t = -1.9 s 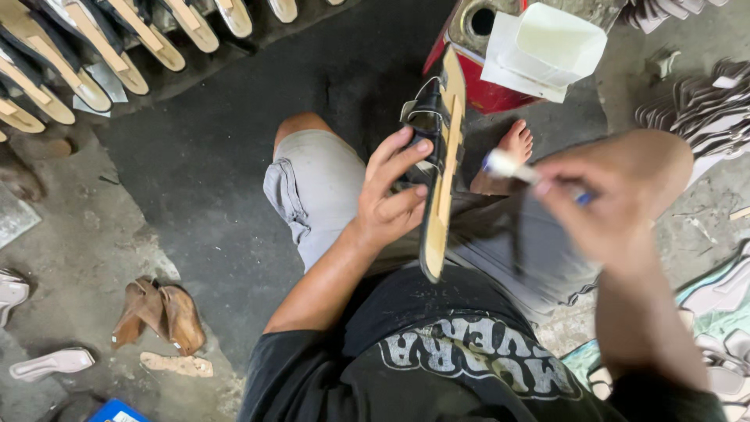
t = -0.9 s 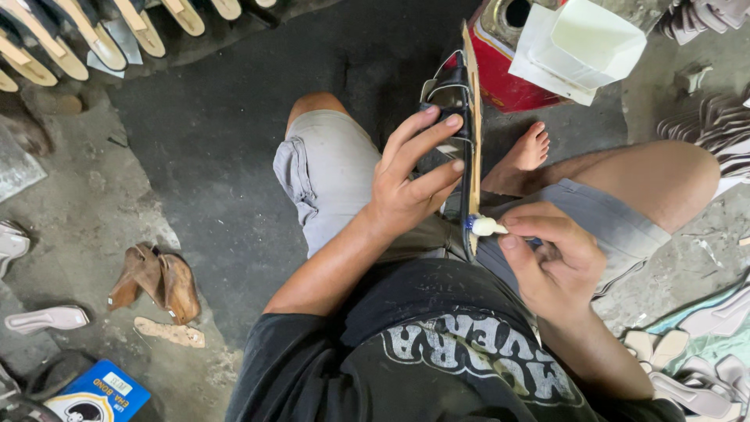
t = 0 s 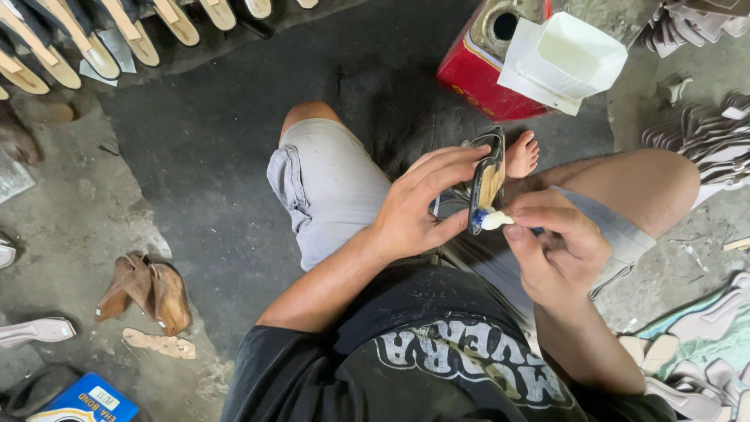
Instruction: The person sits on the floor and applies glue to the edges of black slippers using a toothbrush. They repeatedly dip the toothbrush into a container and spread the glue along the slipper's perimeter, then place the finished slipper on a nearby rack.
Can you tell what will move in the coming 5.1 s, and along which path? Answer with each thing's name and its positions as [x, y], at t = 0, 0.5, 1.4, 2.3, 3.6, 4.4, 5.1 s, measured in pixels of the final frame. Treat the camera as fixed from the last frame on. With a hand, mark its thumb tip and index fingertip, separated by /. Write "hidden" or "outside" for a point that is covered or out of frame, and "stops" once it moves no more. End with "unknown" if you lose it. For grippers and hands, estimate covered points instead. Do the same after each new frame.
blue and white toothbrush: [504, 219] [560, 162] [538, 202] [539, 214] [619, 95] [510, 226] [511, 229]
black strapped slipper with tan sole: [486, 182] [508, 203] [499, 202] [492, 198] [443, 146] [472, 164] [474, 165]
left hand: [474, 214]/[474, 169] [484, 251]/[500, 178] [476, 245]/[490, 160] [471, 224]/[481, 148] [424, 159]/[421, 114] [459, 208]/[456, 131] [462, 209]/[458, 134]
right hand: [510, 225]/[521, 216] [561, 184]/[573, 176] [543, 208]/[555, 203] [541, 220]/[553, 212] [634, 102]/[637, 96] [521, 221]/[527, 214] [522, 229]/[529, 222]

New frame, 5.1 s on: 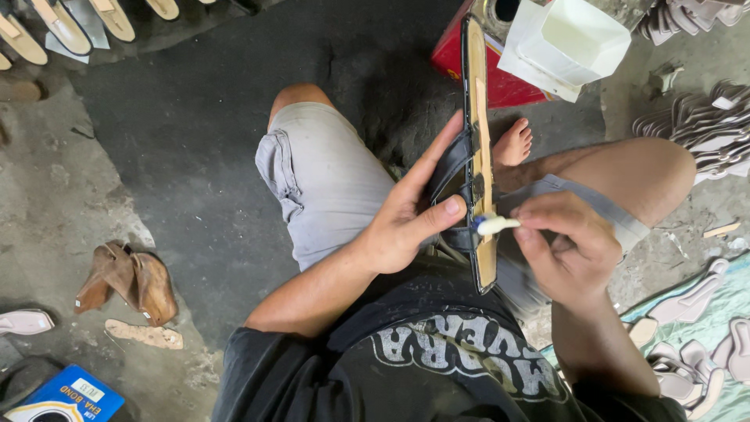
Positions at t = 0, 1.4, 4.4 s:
blue and white toothbrush: [510, 223] [593, 93] outside
black strapped slipper with tan sole: [476, 158] [493, 195] outside
left hand: [463, 205]/[458, 123] [522, 227]/[483, 148] unknown
right hand: [520, 223]/[528, 216] [585, 154]/[551, 124] outside

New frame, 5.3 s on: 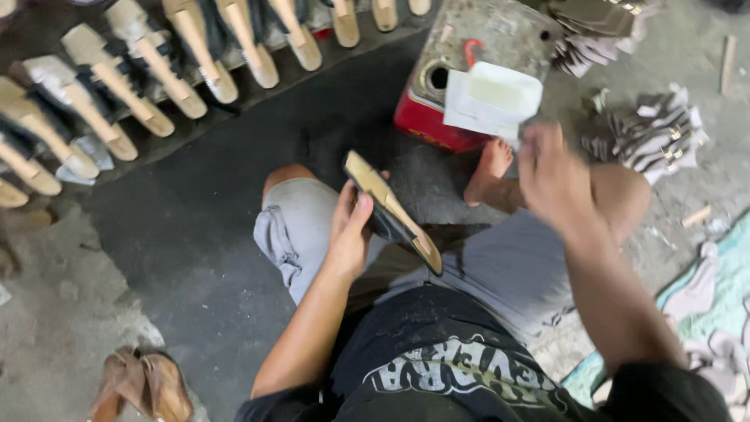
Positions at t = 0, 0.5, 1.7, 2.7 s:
blue and white toothbrush: [527, 127] [531, 96] [474, 227] [471, 232]
black strapped slipper with tan sole: [391, 213] [387, 209] [408, 188] [442, 222]
left hand: [365, 195]/[373, 169] [413, 233]/[361, 175] [432, 234]/[426, 227] [449, 274]/[432, 223]
right hand: [521, 151]/[531, 139] [548, 110]/[541, 104] [484, 232]/[487, 222] [475, 233]/[480, 227]

